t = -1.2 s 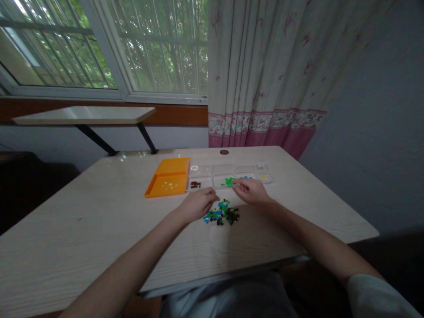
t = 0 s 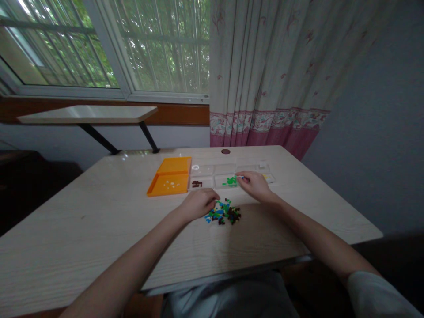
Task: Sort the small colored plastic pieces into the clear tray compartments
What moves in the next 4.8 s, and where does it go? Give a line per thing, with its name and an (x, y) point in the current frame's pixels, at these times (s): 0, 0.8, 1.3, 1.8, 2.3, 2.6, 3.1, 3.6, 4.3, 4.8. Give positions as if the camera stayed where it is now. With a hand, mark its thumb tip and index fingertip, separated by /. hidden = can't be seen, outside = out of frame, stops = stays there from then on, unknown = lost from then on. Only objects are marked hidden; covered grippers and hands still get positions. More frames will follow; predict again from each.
small green plastic piece: (219, 201) (222, 195) (230, 186) (234, 183) (236, 181) (233, 177) hidden hidden hidden hidden
small green plastic piece: hidden hidden hidden hidden hidden hidden hidden (224, 197) (228, 189) (230, 185)
left hand: (214, 202)/(219, 201) (220, 195)/(220, 198) (218, 200)/(220, 201) (218, 202)/(219, 203) (217, 201)/(218, 203) (216, 201)/(218, 202) (218, 202)/(218, 203) (222, 198)/(223, 199) (221, 195)/(224, 195) (225, 199)/(226, 200)
right hand: (239, 179)/(236, 176) (226, 199)/(223, 197) (233, 189)/(230, 188) (237, 185)/(234, 183) (238, 183)/(235, 181) (236, 179)/(233, 177) (234, 190)/(230, 189) (227, 200)/(225, 199) (231, 191)/(230, 191) (234, 187)/(231, 187)

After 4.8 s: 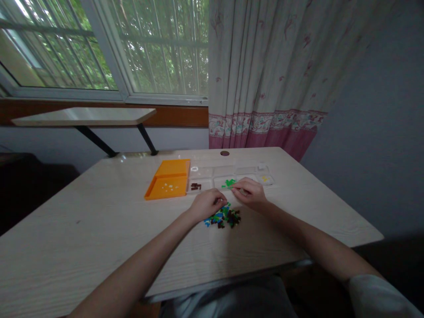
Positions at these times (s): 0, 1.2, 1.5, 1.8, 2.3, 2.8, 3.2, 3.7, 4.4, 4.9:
small brown plastic piece: hidden (220, 203) (221, 204) (221, 203) (222, 200) (223, 197) (223, 195) (211, 185) (197, 179) hidden
left hand: (225, 202)/(226, 202) (217, 203)/(219, 203) (217, 204)/(220, 204) (218, 204)/(221, 204) (220, 201)/(222, 200) (219, 200)/(222, 199) (221, 199)/(222, 198) (209, 188)/(210, 188) (195, 180)/(195, 181) (200, 184)/(200, 184)
right hand: (234, 190)/(231, 189) (235, 184)/(233, 184) (228, 198)/(227, 198) (229, 198)/(228, 199) (226, 203)/(223, 199) (227, 200)/(224, 197) (227, 200)/(224, 197) (230, 203)/(232, 203) (231, 204)/(231, 204) (230, 199)/(230, 199)

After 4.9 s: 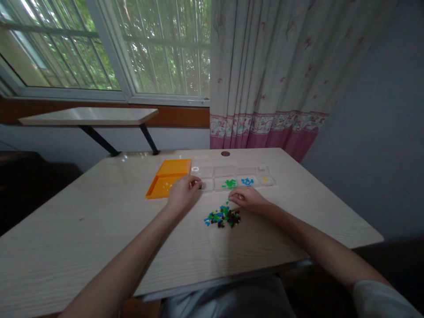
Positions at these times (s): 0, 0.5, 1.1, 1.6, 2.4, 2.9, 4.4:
small green plastic piece: (227, 202) (225, 198) (224, 198) (233, 186) (238, 186) (235, 179) hidden
left hand: (201, 183)/(201, 184) (223, 202)/(224, 200) (221, 201)/(223, 199) (216, 204)/(229, 202) (214, 202)/(216, 200) (214, 199)/(214, 201) (216, 204)/(224, 206)
right hand: (230, 199)/(230, 199) (227, 199)/(226, 199) (227, 200)/(225, 199) (235, 188)/(233, 187) (239, 187)/(236, 186) (237, 180)/(235, 180) (234, 190)/(231, 189)

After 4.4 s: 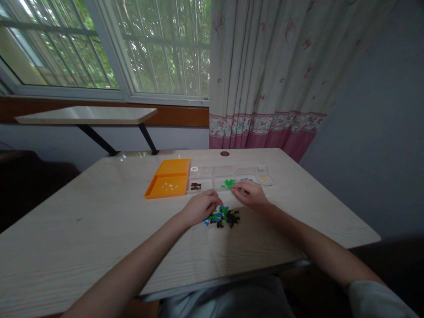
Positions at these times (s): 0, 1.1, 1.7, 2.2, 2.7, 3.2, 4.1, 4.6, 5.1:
small green plastic piece: (231, 187) (233, 181) (217, 182) stops
small green plastic piece: hidden hidden hidden hidden (223, 197) (223, 197) (231, 189) (232, 188) (235, 181)
left hand: (215, 204)/(223, 206) (216, 203)/(218, 205) (216, 204)/(219, 204) (218, 203)/(218, 206) (222, 198)/(222, 201) (222, 198)/(222, 200) (218, 206)/(220, 207) (215, 203)/(217, 205) (214, 205)/(218, 205)
right hand: (233, 190)/(231, 189) (235, 185)/(233, 184) (234, 189)/(231, 188) (228, 199)/(225, 199) (225, 201)/(225, 200) (225, 200)/(225, 199) (233, 191)/(232, 190) (234, 190)/(233, 189) (236, 182)/(235, 182)

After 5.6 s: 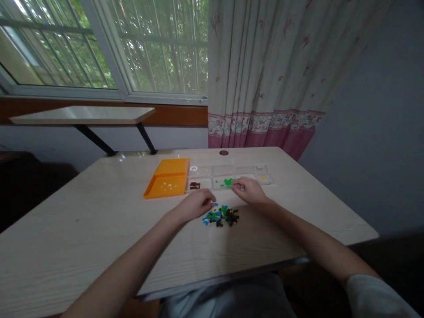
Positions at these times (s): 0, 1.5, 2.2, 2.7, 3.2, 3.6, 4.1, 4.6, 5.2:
small blue plastic piece: (216, 205) (222, 200) (233, 186) (235, 184) (245, 176) hidden hidden hidden hidden
right hand: (233, 186)/(231, 186) (224, 202)/(223, 200) (236, 188)/(234, 186) (237, 187)/(235, 184) (247, 178)/(245, 176) (247, 179)/(244, 177) (229, 203)/(226, 202) (223, 210)/(222, 208) (223, 207)/(223, 206)

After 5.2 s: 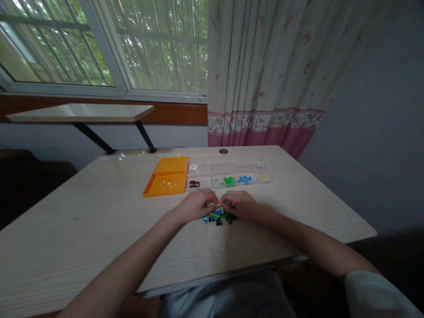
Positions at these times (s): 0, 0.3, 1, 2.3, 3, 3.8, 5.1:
small white plastic piece: (219, 206) (220, 197) (211, 181) hidden hidden hidden hidden
small white plastic piece: hidden hidden hidden hidden (222, 197) (211, 185) hidden
left hand: (217, 206)/(218, 207) (220, 199)/(219, 200) (208, 184)/(208, 182) (174, 175)/(174, 174) (218, 199)/(220, 198) (210, 187)/(209, 186) (216, 194)/(218, 195)

